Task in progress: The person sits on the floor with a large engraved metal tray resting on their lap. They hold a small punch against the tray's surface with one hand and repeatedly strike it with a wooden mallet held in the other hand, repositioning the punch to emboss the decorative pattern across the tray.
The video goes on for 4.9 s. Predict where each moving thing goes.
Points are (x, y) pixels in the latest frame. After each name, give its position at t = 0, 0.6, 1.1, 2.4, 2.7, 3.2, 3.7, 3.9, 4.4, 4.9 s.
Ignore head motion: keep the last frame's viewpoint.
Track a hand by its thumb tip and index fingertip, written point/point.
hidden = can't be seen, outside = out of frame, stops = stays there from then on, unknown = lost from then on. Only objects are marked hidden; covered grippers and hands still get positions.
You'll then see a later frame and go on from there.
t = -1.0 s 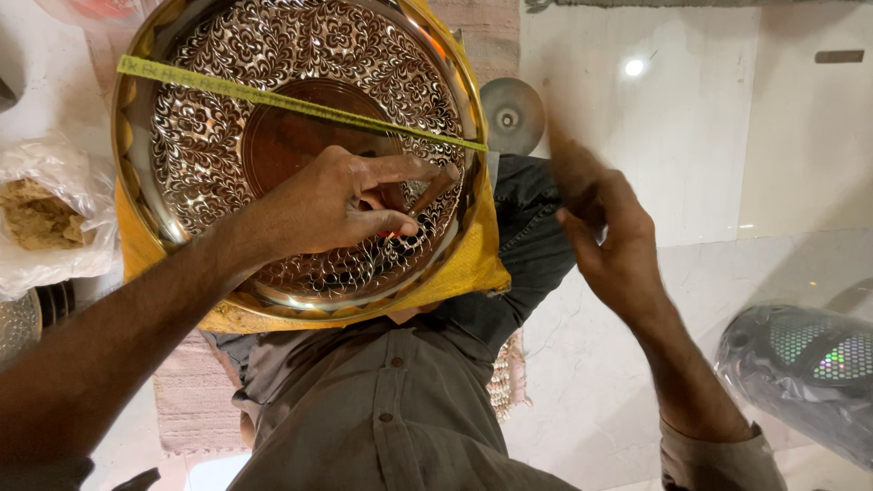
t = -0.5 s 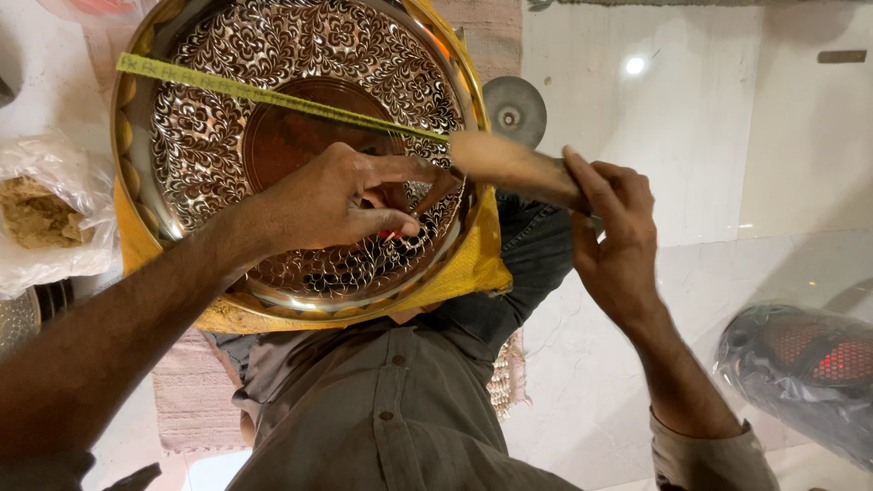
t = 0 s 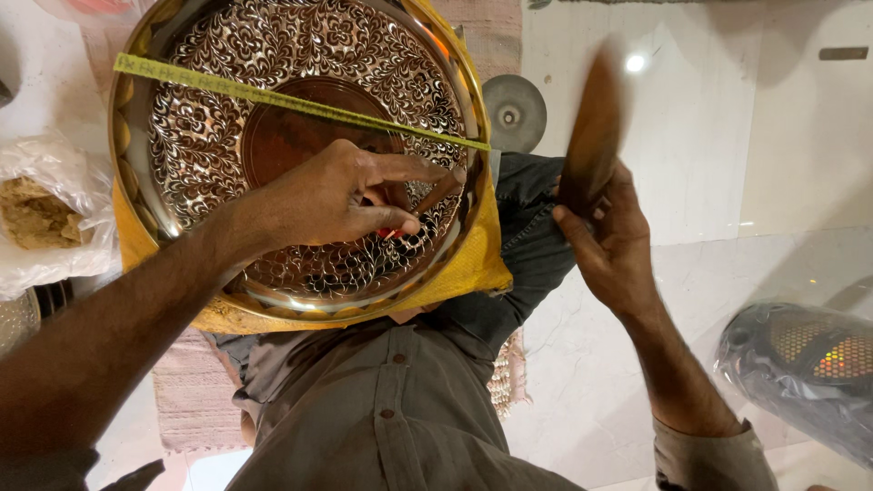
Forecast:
wooden mallet: (593, 136) (603, 162) (540, 175) (584, 239) (606, 225) (543, 242) (594, 248) (579, 252) (631, 257) (551, 258)
small metal punch: (435, 195) (438, 196) (404, 163) (465, 226) (466, 228) (465, 232) (468, 233) (468, 234) (467, 235) (467, 201)
left hand: (412, 232)/(447, 179) (417, 229)/(452, 174) (407, 206)/(413, 130) (437, 251)/(486, 215) (436, 251)/(488, 223) (436, 253)/(484, 221) (440, 253)/(491, 224) (440, 258)/(491, 228) (432, 256)/(487, 230) (436, 226)/(483, 188)
right hand: (562, 211)/(578, 159) (570, 211)/(602, 157) (555, 242)/(569, 185) (560, 288)/(589, 243) (562, 291)/(586, 244) (568, 291)/(591, 250) (566, 296)/(604, 252) (566, 298)/(600, 257) (562, 300)/(590, 264) (554, 308)/(577, 262)

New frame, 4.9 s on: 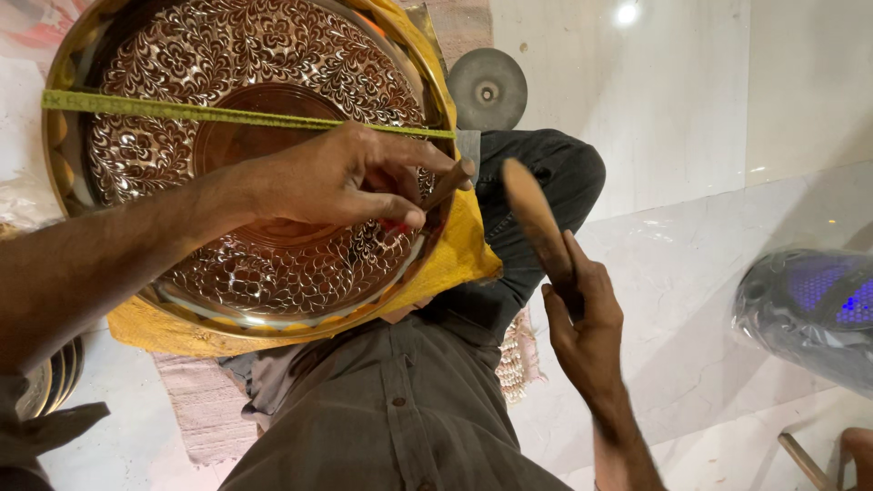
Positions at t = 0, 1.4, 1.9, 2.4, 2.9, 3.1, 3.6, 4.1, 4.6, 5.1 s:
wooden mallet: (542, 235) (546, 271) (565, 276) (542, 234) (545, 142) (551, 141) (551, 211) (552, 198) (545, 91) (598, 132)
small metal punch: (443, 188) (446, 248) (446, 253) (422, 196) (421, 185) (423, 188) (449, 214) (428, 176) (412, 170) (440, 183)
left hand: (414, 219)/(458, 172) (411, 269)/(453, 241) (404, 271)/(452, 250) (403, 233)/(432, 178) (406, 225)/(422, 169) (415, 229)/(423, 173) (418, 243)/(453, 202) (409, 220)/(422, 165) (413, 217)/(410, 163) (418, 226)/(431, 170)
right hand: (551, 285)/(568, 236) (545, 313)/(572, 278) (538, 316)/(578, 284) (546, 291)/(568, 238) (574, 225)/(589, 152) (572, 223)/(578, 151) (587, 262)/(605, 209) (580, 252)/(587, 194) (577, 175)/(580, 91) (592, 205)/(608, 130)

